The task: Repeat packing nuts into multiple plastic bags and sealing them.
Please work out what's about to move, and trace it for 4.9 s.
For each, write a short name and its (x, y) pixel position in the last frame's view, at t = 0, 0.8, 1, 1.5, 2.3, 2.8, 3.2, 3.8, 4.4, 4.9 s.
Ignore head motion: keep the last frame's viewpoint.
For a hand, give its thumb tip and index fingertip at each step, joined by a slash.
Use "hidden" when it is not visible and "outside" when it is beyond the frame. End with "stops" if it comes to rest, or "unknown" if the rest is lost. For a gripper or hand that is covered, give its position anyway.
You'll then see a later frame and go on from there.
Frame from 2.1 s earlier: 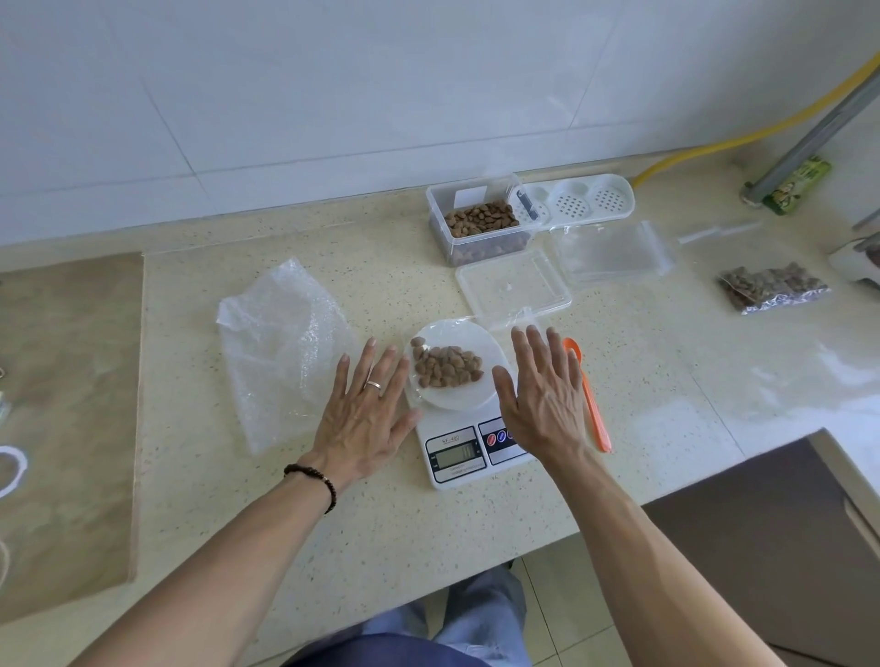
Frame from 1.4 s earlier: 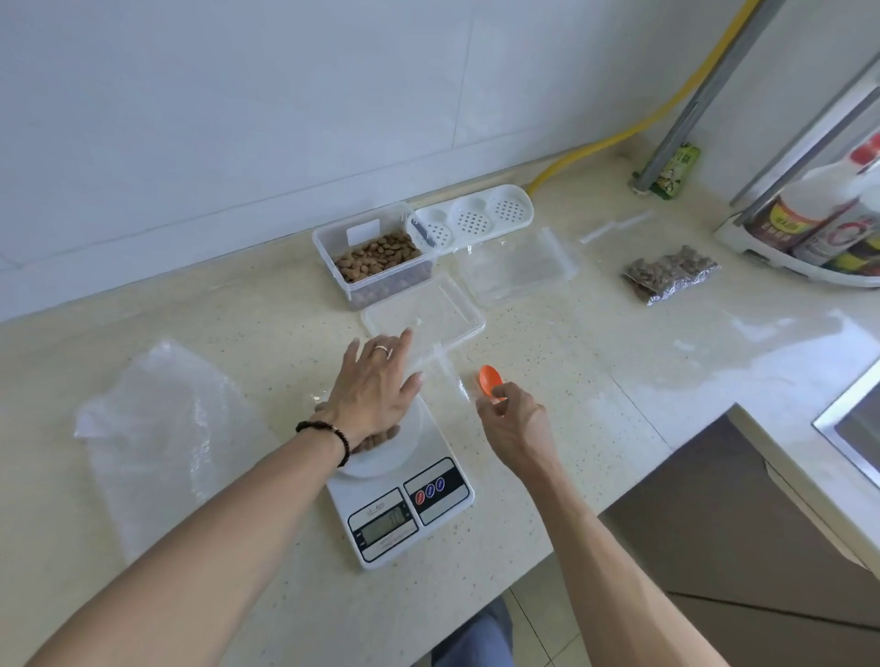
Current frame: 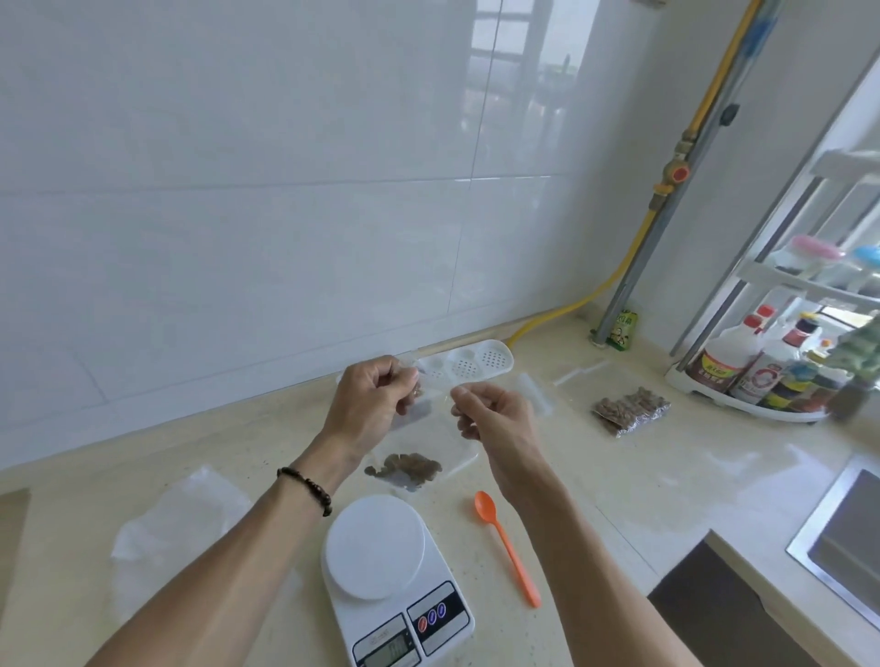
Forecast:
clear zip bag of nuts: (415, 447) (398, 439) (428, 430) (556, 369) (632, 383) stops
clear zip bag for nuts: hidden hidden hidden hidden hidden hidden hidden (510, 403) (453, 423) (377, 536)
left hand: (414, 370)/(413, 395) (418, 369)/(416, 388) (429, 355)/(431, 375) (544, 332)/(549, 341) (601, 355)/(598, 361) (590, 352)/(570, 350) (520, 398)/(501, 372) (492, 387)/(497, 378) (434, 397)/(438, 387) (337, 500)/(344, 492)
right hand: (454, 391)/(450, 398) (432, 380)/(437, 387) (485, 371)/(482, 378) (560, 360)/(560, 364) (652, 386)/(657, 384) (634, 369)/(638, 369) (546, 378)/(547, 373) (530, 389)/(536, 368) (489, 389)/(483, 373) (424, 477)/(415, 466)

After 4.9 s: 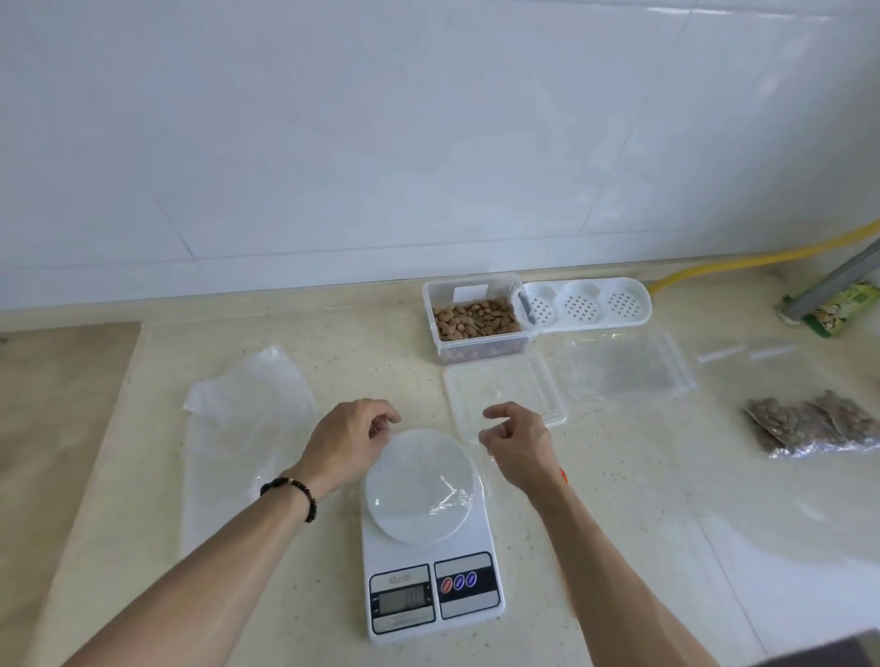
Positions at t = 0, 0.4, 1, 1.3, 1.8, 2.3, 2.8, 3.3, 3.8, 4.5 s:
clear zip bag for nuts: (424, 474) (420, 475) (420, 475) (420, 475) (420, 475) (420, 475) (420, 475) (420, 475) (427, 439) (446, 390)
orange plastic spoon: (564, 477) (564, 477) (564, 477) (564, 477) (564, 477) (564, 477) (563, 526) (539, 443) (524, 389) (545, 337)
left hand: (388, 427)/(398, 420) (375, 455)/(373, 430) (413, 647)/(362, 553) (412, 643)/(362, 550) (412, 643)/(364, 550) (412, 648)/(365, 557) (471, 533)/(452, 460) (447, 426)/(442, 391) (450, 385)/(454, 404) (428, 337)/(435, 360)
right hand: (490, 434)/(484, 416) (483, 442)/(495, 424) (478, 628)/(486, 565) (470, 634)/(476, 569) (470, 634)/(473, 578) (470, 627)/(475, 567) (561, 549)/(577, 531) (529, 470)/(533, 463) (508, 419)/(500, 413) (543, 371)/(535, 370)

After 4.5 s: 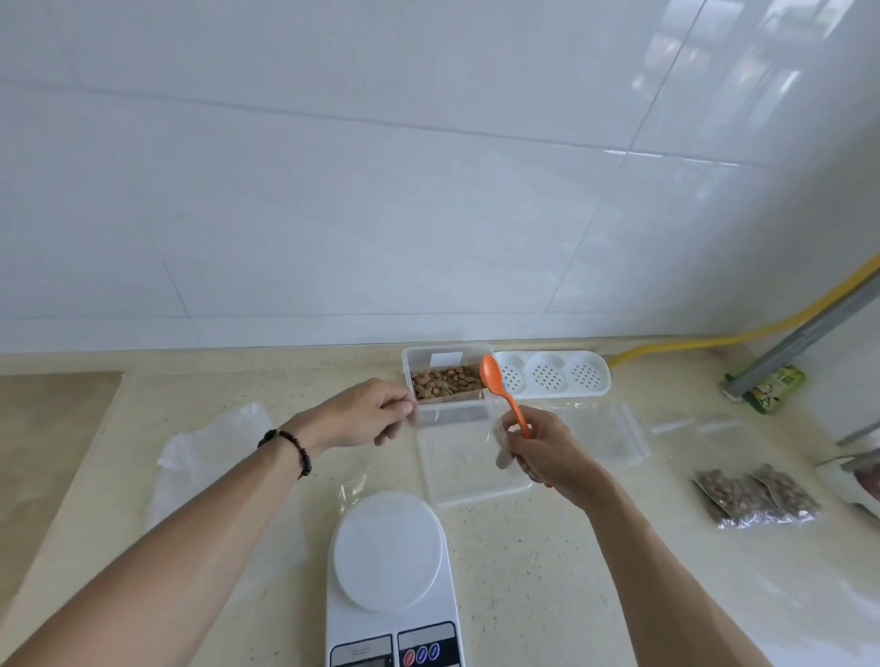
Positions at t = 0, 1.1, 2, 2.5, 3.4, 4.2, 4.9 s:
clear zip bag for nuts: (419, 454) (390, 409) (378, 399) (384, 379) (403, 367) (389, 378) (413, 366)
orange plastic spoon: (512, 406) (493, 384) (474, 387) (490, 375) (479, 323) (475, 380) (461, 335)
left hand: (406, 402)/(411, 425) (423, 436)/(408, 372) (401, 415)/(385, 363) (405, 389)/(391, 345) (427, 383)/(398, 330) (407, 400)/(390, 343) (439, 379)/(410, 327)
right hand: (509, 439)/(501, 438) (516, 408)/(500, 411) (494, 379)/(494, 378) (515, 375)/(516, 373) (503, 322)/(505, 322) (496, 378)/(495, 379) (479, 333)/(480, 335)

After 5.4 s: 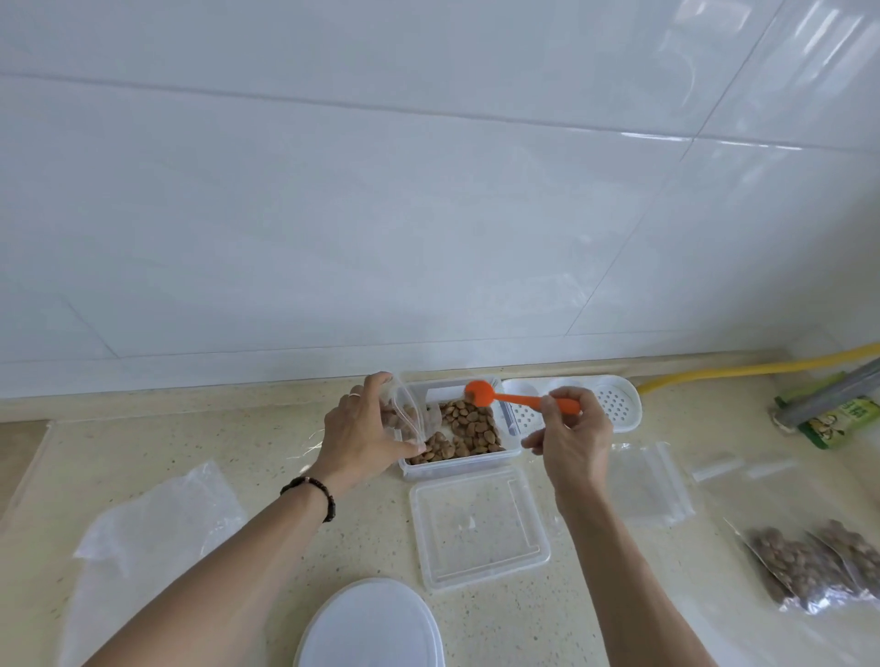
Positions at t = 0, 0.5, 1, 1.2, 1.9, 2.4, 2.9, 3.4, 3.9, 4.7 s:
clear zip bag for nuts: (393, 417) (381, 432) (390, 415) (405, 411) (397, 407) (365, 422) (368, 422) (393, 410) (410, 399) (492, 603)
orange plastic spoon: (518, 400) (472, 446) (501, 399) (473, 390) (503, 361) (463, 440) (472, 438) (469, 384) (502, 401) outside
left hand: (425, 446)/(389, 374) (409, 468)/(384, 389) (405, 432)/(385, 375) (430, 434)/(399, 364) (428, 432)/(393, 372) (384, 451)/(369, 389) (390, 447)/(370, 389) (415, 431)/(390, 374) (447, 445)/(401, 374) outside/(522, 602)
right hand: (548, 397)/(547, 397) (493, 436)/(491, 437) (538, 400)/(536, 400) (505, 381)/(506, 382) (538, 363)/(538, 364) (490, 434)/(486, 436) (504, 432)/(502, 434) (501, 371)/(500, 373) (542, 395)/(541, 400) outside

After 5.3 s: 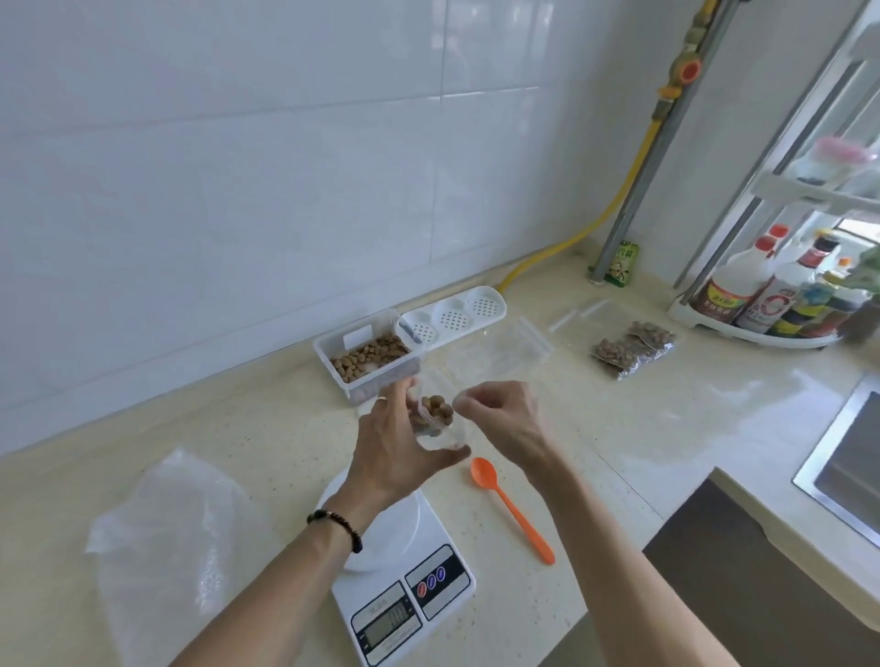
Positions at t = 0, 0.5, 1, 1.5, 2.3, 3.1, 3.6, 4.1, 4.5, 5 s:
clear zip bag for nuts: (432, 415) (394, 434) (378, 496) (387, 503) (387, 503) (387, 503) (384, 482) (395, 408) (389, 456) (394, 442)
left hand: (472, 448)/(418, 374) (372, 438)/(371, 429) (352, 460)/(354, 464) (346, 466)/(336, 444) (339, 551)/(316, 500) (439, 435)/(426, 422) (409, 398)/(401, 419) (375, 362)/(377, 384) (398, 366)/(397, 385) (413, 355)/(415, 372)
right hand: (456, 398)/(451, 408) (431, 374)/(419, 383) (444, 443)/(440, 449) (445, 439)/(462, 422) (402, 490)/(407, 447) (502, 476)/(503, 489) (452, 452)/(449, 460) (439, 396)/(437, 409) (431, 381)/(432, 393) (421, 376)/(432, 377)

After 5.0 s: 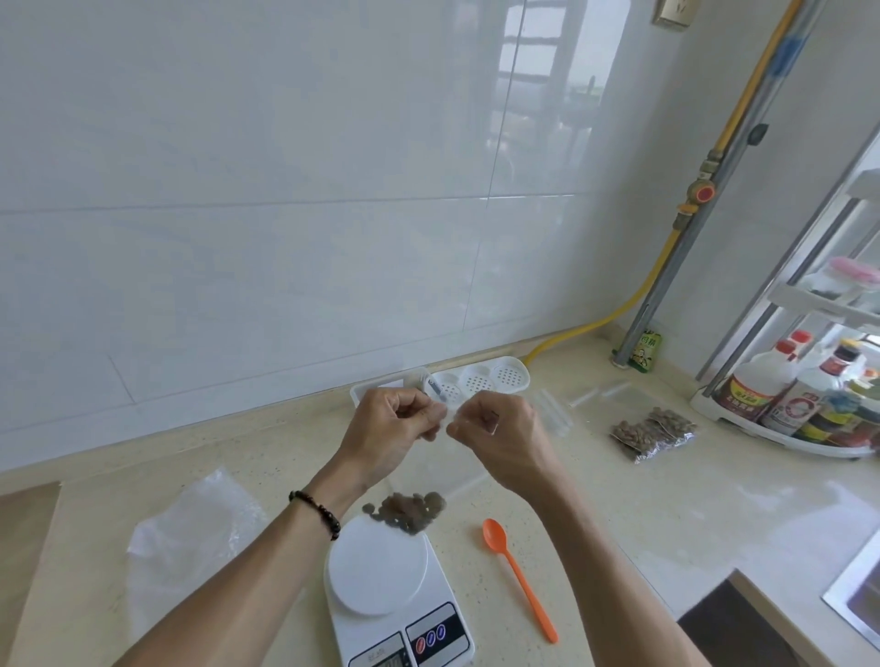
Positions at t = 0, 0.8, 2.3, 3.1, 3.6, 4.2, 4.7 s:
clear zip bag for nuts: (415, 484) (441, 486) (638, 397) (619, 427) (628, 426) stops
empty clear zip bag: hidden hidden hidden hidden (538, 415) (527, 411) (509, 407)
left hand: (443, 406)/(443, 421) (437, 398)/(434, 411) (616, 347)/(621, 357) (588, 389)/(582, 399) (534, 421)/(514, 393) (521, 432)/(498, 383) (482, 403)/(485, 389)
right hand: (448, 426)/(457, 426) (465, 401)/(469, 410) (654, 418)/(660, 418) (646, 419)/(659, 416) (561, 405)/(569, 395) (549, 411)/(550, 398) (543, 373)/(540, 381)

